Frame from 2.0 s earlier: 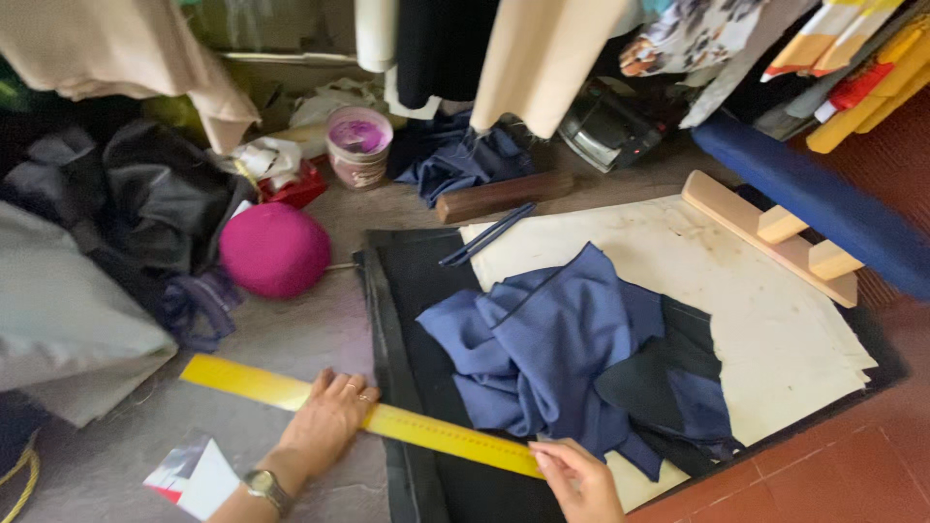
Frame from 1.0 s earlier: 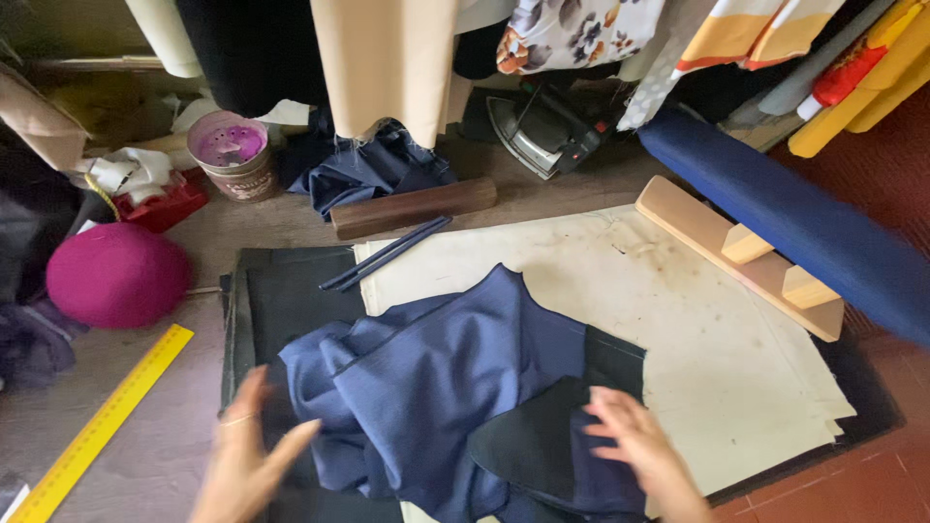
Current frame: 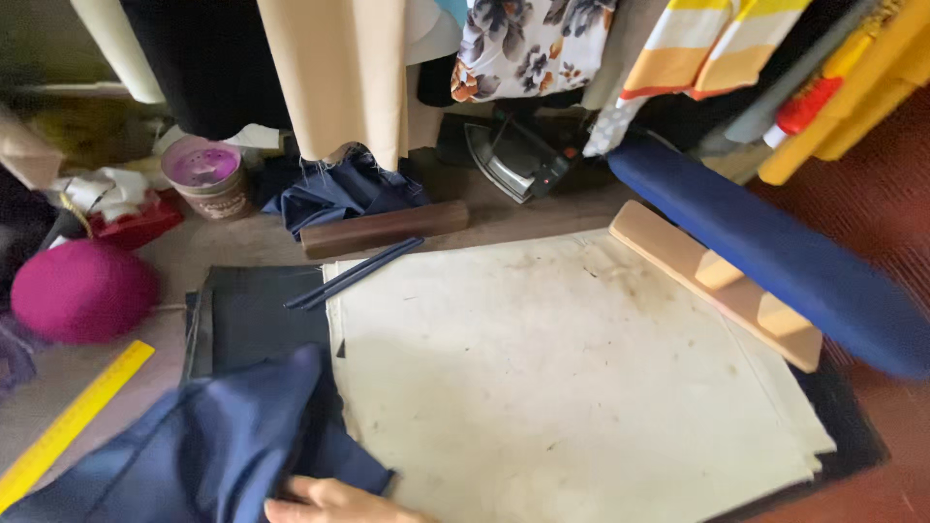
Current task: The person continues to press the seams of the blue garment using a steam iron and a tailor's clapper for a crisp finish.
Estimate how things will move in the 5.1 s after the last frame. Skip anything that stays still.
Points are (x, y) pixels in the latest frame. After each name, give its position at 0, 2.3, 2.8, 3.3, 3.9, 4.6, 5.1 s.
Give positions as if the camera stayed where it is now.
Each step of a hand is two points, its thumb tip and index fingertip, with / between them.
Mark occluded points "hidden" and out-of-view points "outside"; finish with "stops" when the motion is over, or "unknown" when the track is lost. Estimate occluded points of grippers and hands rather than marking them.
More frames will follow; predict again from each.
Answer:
blue garment: (203, 458) (224, 490) stops
blue padded wooden sleeve board: (763, 261) hidden (438, 258) (256, 283) (234, 264) stops
dark wooden tailor's clapper: (385, 230) (385, 230) hidden hidden hidden (473, 242) (482, 246)
narrow navy fabric strip: (359, 276) (493, 367) (466, 375) (512, 372) (488, 367) stops
narrow navy fabric strip: (352, 272) (486, 361) (462, 369) (509, 369) (480, 362) stops
left hand: (138, 379)/(73, 456) (494, 381)/(486, 358) (488, 386)/(483, 363) (189, 430)/(190, 400) (491, 380)/(486, 358) (484, 376)/(483, 355) (483, 376)/(484, 363)

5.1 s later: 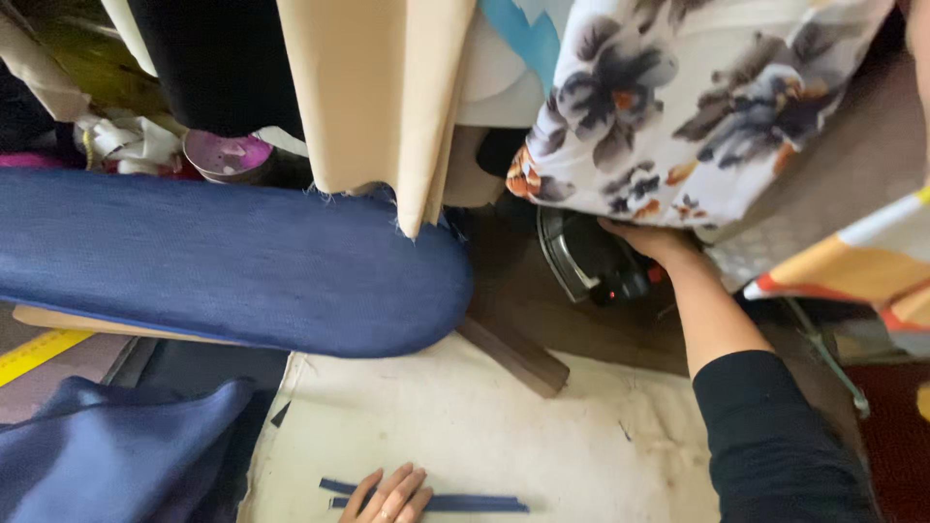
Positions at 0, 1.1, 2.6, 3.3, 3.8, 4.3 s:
steam iron with red knob: (599, 254) outside outside stops
narrow navy fabric strip: (429, 507) (433, 498) outside outside outside outside
left hand: (420, 510)/(431, 489) outside/(432, 488) outside outside outside outside
right hand: (600, 221)/(621, 208) outside outside outside outside outside

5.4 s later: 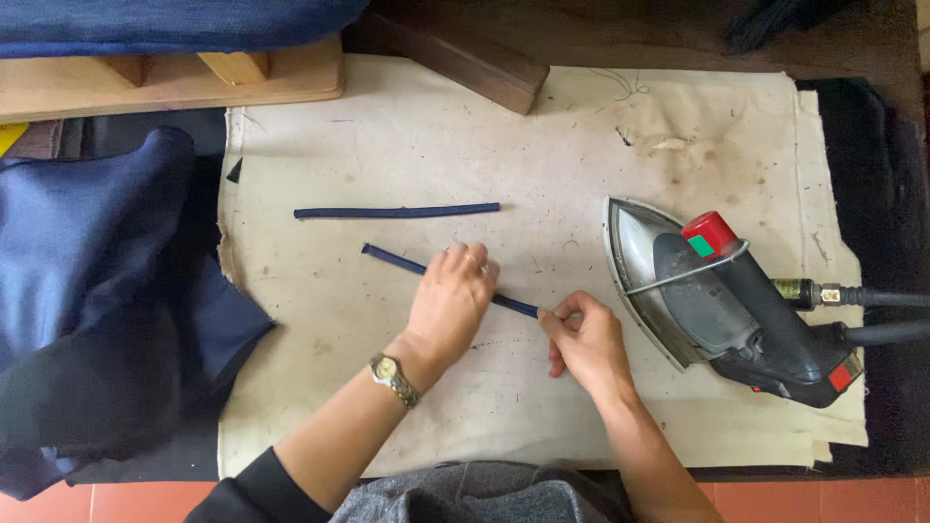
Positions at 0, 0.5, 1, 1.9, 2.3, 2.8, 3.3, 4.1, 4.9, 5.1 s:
steam iron with red knob: (724, 302) (724, 302) (724, 302) (672, 372) (643, 357) (589, 338) (588, 338) (493, 315) (440, 300) (489, 321)
narrow navy fabric strip: (397, 212) (397, 212) (397, 212) (397, 212) (397, 212) (402, 215) (364, 162) stops
left hand: (480, 286)/(485, 277) (502, 353)/(526, 312) (503, 356)/(533, 314) (501, 352)/(533, 312) (464, 337)/(481, 301) (353, 222)/(352, 193) (403, 277)/(386, 263) (392, 255)/(381, 254) (337, 230)/(332, 227) (378, 249)/(369, 235)
right hand: (543, 318)/(547, 323) (546, 319)/(555, 323) (758, 265)/(767, 263) (645, 378)/(673, 371) (612, 369)/(654, 361) (547, 347)/(596, 337) (547, 348)/(596, 338) (453, 320)/(511, 324) (398, 294)/(461, 309) (452, 317)/(511, 332)

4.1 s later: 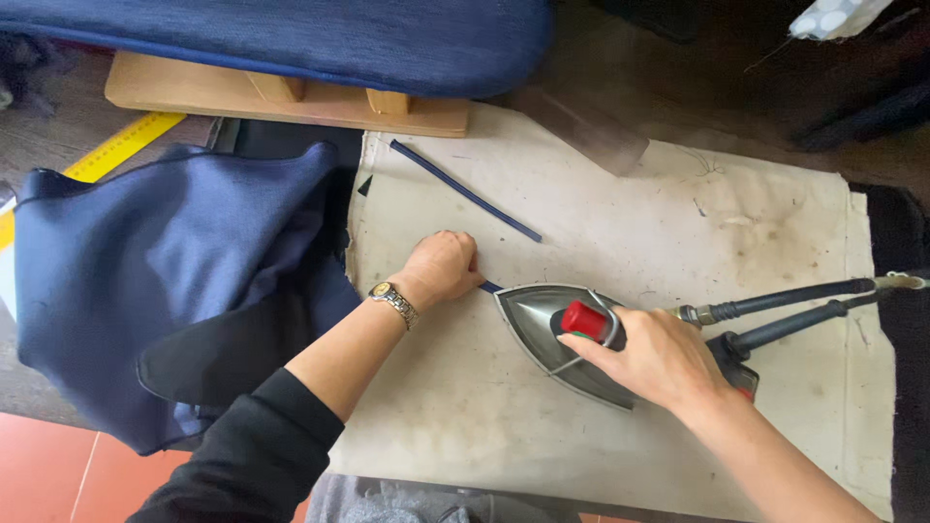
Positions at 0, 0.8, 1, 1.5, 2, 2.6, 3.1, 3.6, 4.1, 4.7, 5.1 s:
dark wooden tailor's clapper: (567, 122) (567, 122) (567, 122) (567, 122) (567, 122) (537, 111) (608, 125) (510, 209) (541, 305) stops
steam iron with red knob: (607, 346) (570, 327) (606, 352) (653, 374) (582, 318) (544, 294) (557, 300) (685, 384) (801, 458) (832, 277) (815, 269)
left hand: (477, 279)/(467, 276) (442, 249)/(436, 245) (473, 272)/(466, 257) (456, 263)/(463, 262) (425, 198)/(425, 189) (527, 110)/(546, 86) (590, 155)/(627, 105) (513, 245)/(539, 189) (543, 337)/(572, 297) (565, 342)/(583, 297) (556, 339)/(581, 296)
right hand: (570, 346)/(619, 357) (528, 315)/(579, 336) (567, 343)/(617, 364) (618, 367)/(658, 385) (537, 305)/(586, 326) (490, 275)/(532, 296) (513, 286)/(543, 301) (653, 375)/(685, 389) (779, 445)/(812, 473) (842, 244)/(863, 259) (829, 227)/(846, 253)

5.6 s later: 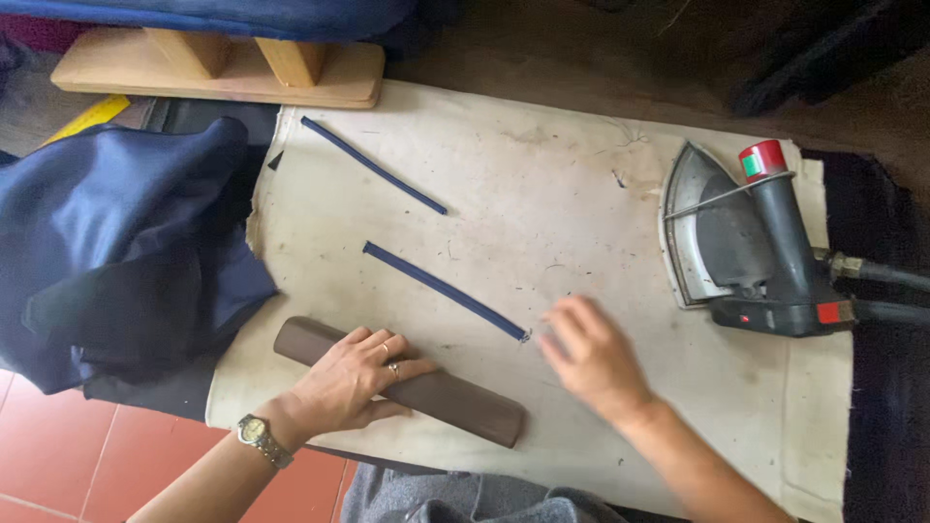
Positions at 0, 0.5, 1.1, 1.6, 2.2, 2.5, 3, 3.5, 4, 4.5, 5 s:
dark wooden tailor's clapper: (400, 381) (397, 385) (397, 385) (397, 385) (397, 385) (397, 385) (397, 385) (396, 385) (475, 291) (488, 297) (416, 382)
steam iron with red knob: (741, 244) (741, 244) (741, 244) (731, 264) (621, 337) (563, 318) (439, 287) (607, 351) (754, 348) (749, 255) (753, 255)
narrow navy fabric strip: (445, 291) (447, 285) (493, 300) (493, 298) (486, 295) (455, 285) (471, 290) (488, 294) stops
left hand: (413, 404)/(432, 362) (430, 305)/(433, 273) (431, 261)/(426, 264) (421, 293)/(414, 288) (420, 276)/(410, 268) (411, 276)/(402, 265) (337, 354)/(318, 356) (406, 423)/(417, 360) (487, 322)/(492, 272) (498, 323)/(509, 276) (429, 414)/(446, 364)
right hand: (545, 333)/(546, 319) (518, 326)/(506, 310) (784, 219)/(811, 207) (730, 201)/(741, 242) (579, 341)/(630, 349) (521, 319)/(577, 328) (374, 286)/(436, 287) (552, 348)/(609, 355) (743, 296)/(772, 348) (745, 190)/(763, 212) (749, 163)/(752, 173)

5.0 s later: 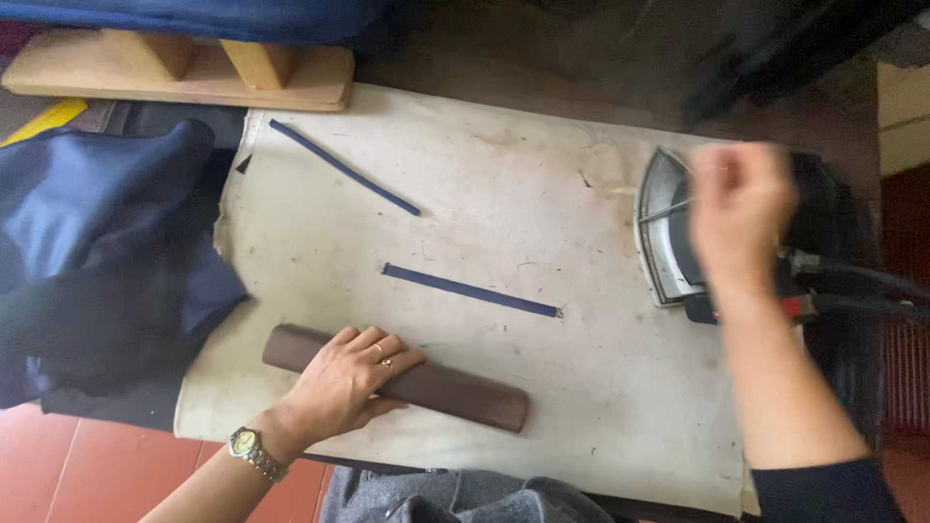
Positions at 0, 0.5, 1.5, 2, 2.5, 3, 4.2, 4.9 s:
steam iron with red knob: (705, 244) (705, 244) (705, 244) (705, 244) (705, 244) (705, 244) (671, 353) (642, 342)
narrow navy fabric strip: (472, 291) (440, 287) (336, 232) stops
narrow navy fabric strip: (344, 169) (339, 170) (476, 262) (499, 249) (463, 279) (491, 279) (492, 285) (506, 283)
left hand: (410, 408)/(426, 358) (420, 292)/(407, 273) (433, 237)/(431, 235) (501, 262)/(501, 255) (500, 284)/(500, 277) (531, 293)/(513, 288) (533, 298)/(503, 280) (491, 277)/(479, 281)
right hand: (704, 157)/(707, 167) (401, 213)/(410, 203) (554, 305)/(558, 291) (554, 255)/(552, 232) (557, 277)/(554, 273) (572, 307)/(574, 316) (646, 352)/(665, 347) (607, 339)/(652, 350)

